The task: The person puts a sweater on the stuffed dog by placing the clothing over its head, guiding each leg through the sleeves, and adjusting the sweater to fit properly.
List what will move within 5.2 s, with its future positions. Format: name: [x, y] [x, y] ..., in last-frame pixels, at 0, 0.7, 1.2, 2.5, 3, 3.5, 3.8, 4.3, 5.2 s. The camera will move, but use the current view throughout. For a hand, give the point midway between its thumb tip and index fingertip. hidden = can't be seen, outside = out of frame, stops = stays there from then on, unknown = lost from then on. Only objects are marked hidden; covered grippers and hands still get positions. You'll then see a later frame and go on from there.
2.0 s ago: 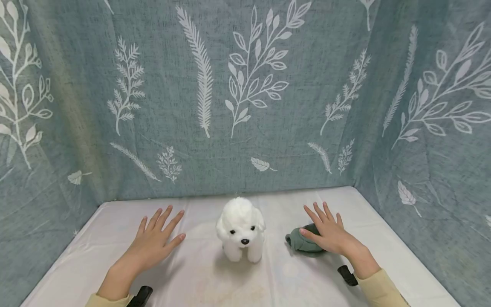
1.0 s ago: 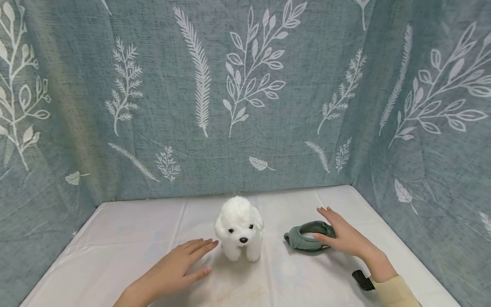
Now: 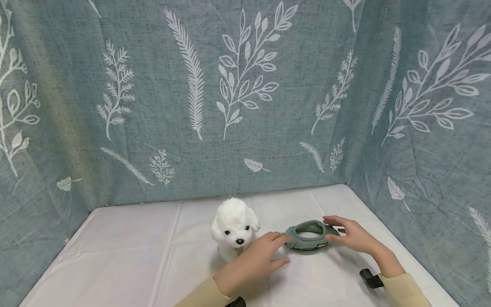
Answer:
small green sweater: [310, 238] [310, 240] [311, 241] [286, 210] [254, 201] [233, 204] [230, 208] [229, 214] [227, 215]
left hand: [280, 245] [279, 234] [278, 235] [253, 204] [218, 194] [197, 196] [196, 199] [197, 209] [203, 226]
right hand: [312, 224] [312, 231] [313, 234] [298, 189] [271, 181] [251, 184] [248, 187] [246, 197] [253, 213]

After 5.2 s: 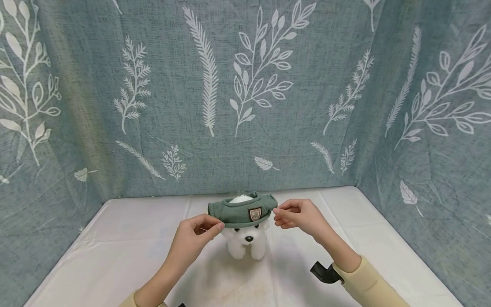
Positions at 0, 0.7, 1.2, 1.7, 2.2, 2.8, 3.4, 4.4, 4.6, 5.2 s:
small green sweater: [242, 211] [241, 211] [242, 212] [243, 214] [243, 224] [244, 230] [245, 235] stops
left hand: [215, 222] [219, 223] [220, 221] [218, 225] [215, 237] [209, 244] [212, 239] [230, 207] stops
right hand: [264, 211] [251, 219] [253, 221] [253, 223] [257, 231] [259, 241] [258, 238] [244, 206] [244, 207] [249, 211]

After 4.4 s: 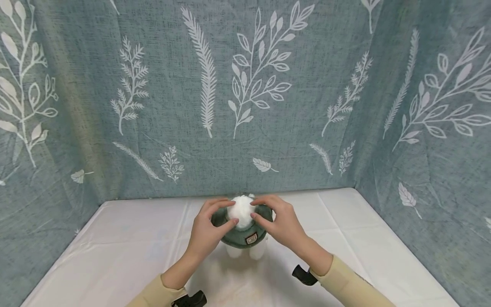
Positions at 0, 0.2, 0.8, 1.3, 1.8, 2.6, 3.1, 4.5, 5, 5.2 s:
white stuffed dog: [242, 217] [242, 217] [242, 217] [242, 217] [242, 217] [242, 217] [247, 212] [249, 214] [250, 218] [252, 221]
left hand: [228, 209] [227, 209] [227, 212] [225, 215] [222, 220] [229, 204] [236, 207] [238, 212] stops
right hand: [242, 208] [243, 209] [248, 213] [252, 215] [253, 216] [252, 213] [251, 213] [246, 238] [250, 242] [249, 247]

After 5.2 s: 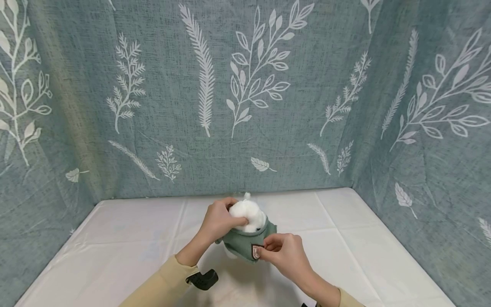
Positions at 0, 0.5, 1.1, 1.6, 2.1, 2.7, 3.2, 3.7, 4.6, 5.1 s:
left hand: [236, 213] [236, 210] [235, 210] [235, 208] [233, 209] [233, 210] [233, 207] [218, 215] [212, 230] [216, 240]
right hand: [247, 247] [243, 256] [251, 244] [255, 221] [256, 225] [256, 223] [235, 205] stops

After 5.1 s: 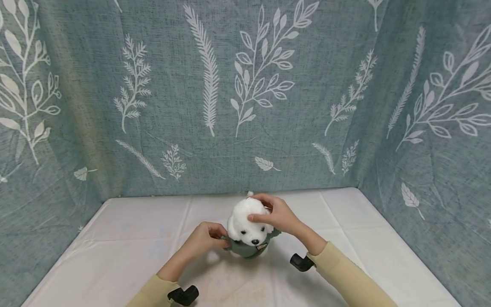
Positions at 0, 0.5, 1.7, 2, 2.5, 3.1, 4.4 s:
small green sweater: [245, 247] [246, 244] [247, 242] [247, 242] [247, 243] [247, 243] [252, 240]
left hand: [220, 238] [216, 223] [216, 218] [217, 218] [214, 206] [229, 207] [223, 200]
right hand: [239, 206] [255, 198] [264, 222] [260, 215] [264, 203] [250, 214] [249, 209]

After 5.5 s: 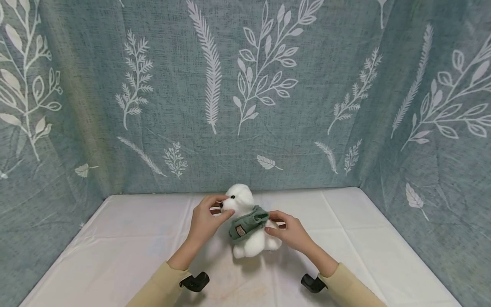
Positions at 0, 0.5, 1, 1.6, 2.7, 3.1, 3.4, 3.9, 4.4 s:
white stuffed dog: [249, 223] [254, 236] [253, 237] [254, 235] [253, 235] [254, 235] [254, 235] [256, 239] [255, 240]
left hand: [223, 202] [226, 209] [223, 210] [223, 206] [223, 211] [231, 213] [240, 225] [244, 238] [246, 242]
right hand: [254, 218] [256, 226] [255, 225] [261, 219] [258, 227] [263, 221] [259, 232] [258, 229] [252, 229]

